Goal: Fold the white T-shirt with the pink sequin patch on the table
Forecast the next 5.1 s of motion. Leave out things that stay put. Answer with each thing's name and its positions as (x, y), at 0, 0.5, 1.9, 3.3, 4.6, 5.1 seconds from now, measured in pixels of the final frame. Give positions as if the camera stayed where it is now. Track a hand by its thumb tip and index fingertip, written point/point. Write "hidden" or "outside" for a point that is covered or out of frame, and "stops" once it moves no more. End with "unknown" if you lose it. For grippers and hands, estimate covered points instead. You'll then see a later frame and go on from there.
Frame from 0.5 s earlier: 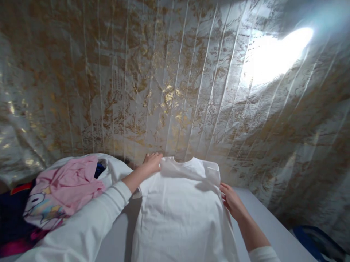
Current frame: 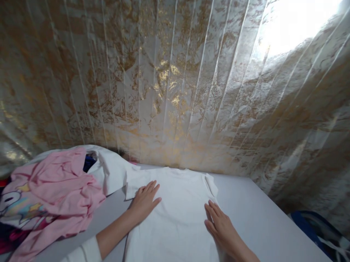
white T-shirt with pink sequin patch: (176, 222) (176, 222) (176, 222) (173, 217) (169, 225) (169, 225)
left hand: (158, 199)/(160, 188) (172, 202)/(172, 188) (130, 205)/(129, 210) (140, 199)/(146, 195) (151, 219)/(157, 202) (145, 252)/(155, 226)
right hand: (207, 222)/(205, 208) (183, 208)/(181, 194) (213, 218)/(211, 204) (212, 202)/(215, 199) (203, 234)/(204, 214) outside/(169, 236)

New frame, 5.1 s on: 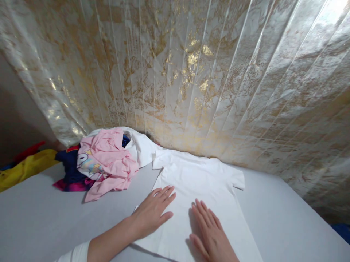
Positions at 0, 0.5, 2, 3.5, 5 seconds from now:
left hand: (171, 211)/(178, 195) (170, 208)/(178, 194) (195, 261)/(199, 254) outside/(201, 256) (163, 212)/(171, 195)
right hand: (190, 231)/(190, 205) (188, 225)/(187, 202) (193, 206)/(189, 190) (204, 199)/(206, 186) (198, 193)/(198, 180)

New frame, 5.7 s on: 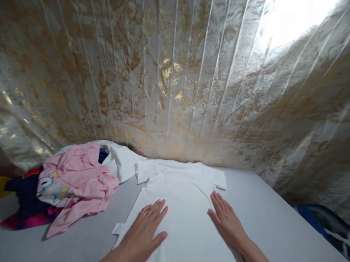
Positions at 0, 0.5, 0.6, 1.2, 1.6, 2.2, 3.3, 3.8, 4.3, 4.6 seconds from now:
left hand: (163, 230)/(169, 208) outside/(157, 251) outside/(153, 247) (164, 218)/(173, 198) (155, 211)/(157, 190) (169, 189)/(169, 179) (162, 169)/(160, 162) (162, 173)/(164, 166) (162, 196)/(162, 182) (161, 196)/(161, 183)
right hand: (209, 209)/(211, 194) outside/(179, 248) (203, 240)/(203, 216) (173, 210)/(169, 194) (198, 200)/(200, 188) (185, 189)/(187, 179) unknown

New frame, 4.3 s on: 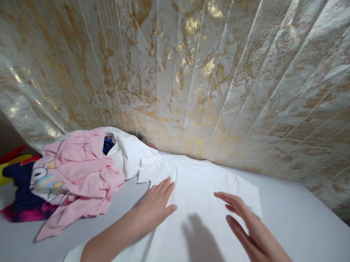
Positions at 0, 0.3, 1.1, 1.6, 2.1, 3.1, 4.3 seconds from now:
white T-shirt with pink sequin patch: (194, 213) (194, 213) (194, 213) (194, 213) (194, 213) (194, 213) (189, 219)
left hand: (174, 205)/(175, 185) (172, 204)/(173, 186) (170, 238)/(175, 211) (163, 256)/(175, 224) (163, 255)/(175, 225) outside outside

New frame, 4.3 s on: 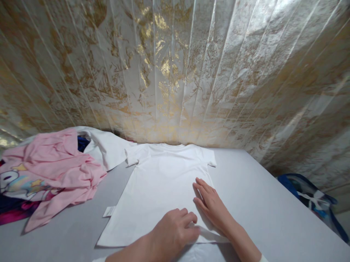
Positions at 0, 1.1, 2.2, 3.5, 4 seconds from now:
left hand: (195, 233)/(195, 237) (165, 231)/(172, 232) (157, 244)/(168, 244) (123, 233)/(139, 230) outside/(160, 248)
right hand: (197, 197)/(193, 185) (232, 236)/(214, 229) (223, 233)/(218, 240) (208, 239)/(203, 250) (180, 252)/(169, 226)

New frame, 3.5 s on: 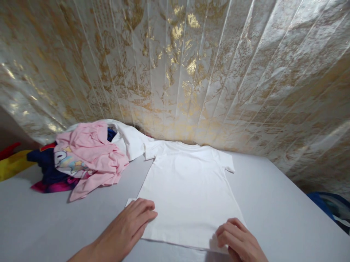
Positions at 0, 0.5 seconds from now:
left hand: (144, 219)/(158, 219) (160, 257)/(177, 239)
right hand: (225, 243)/(220, 252) (194, 249)/(184, 221)

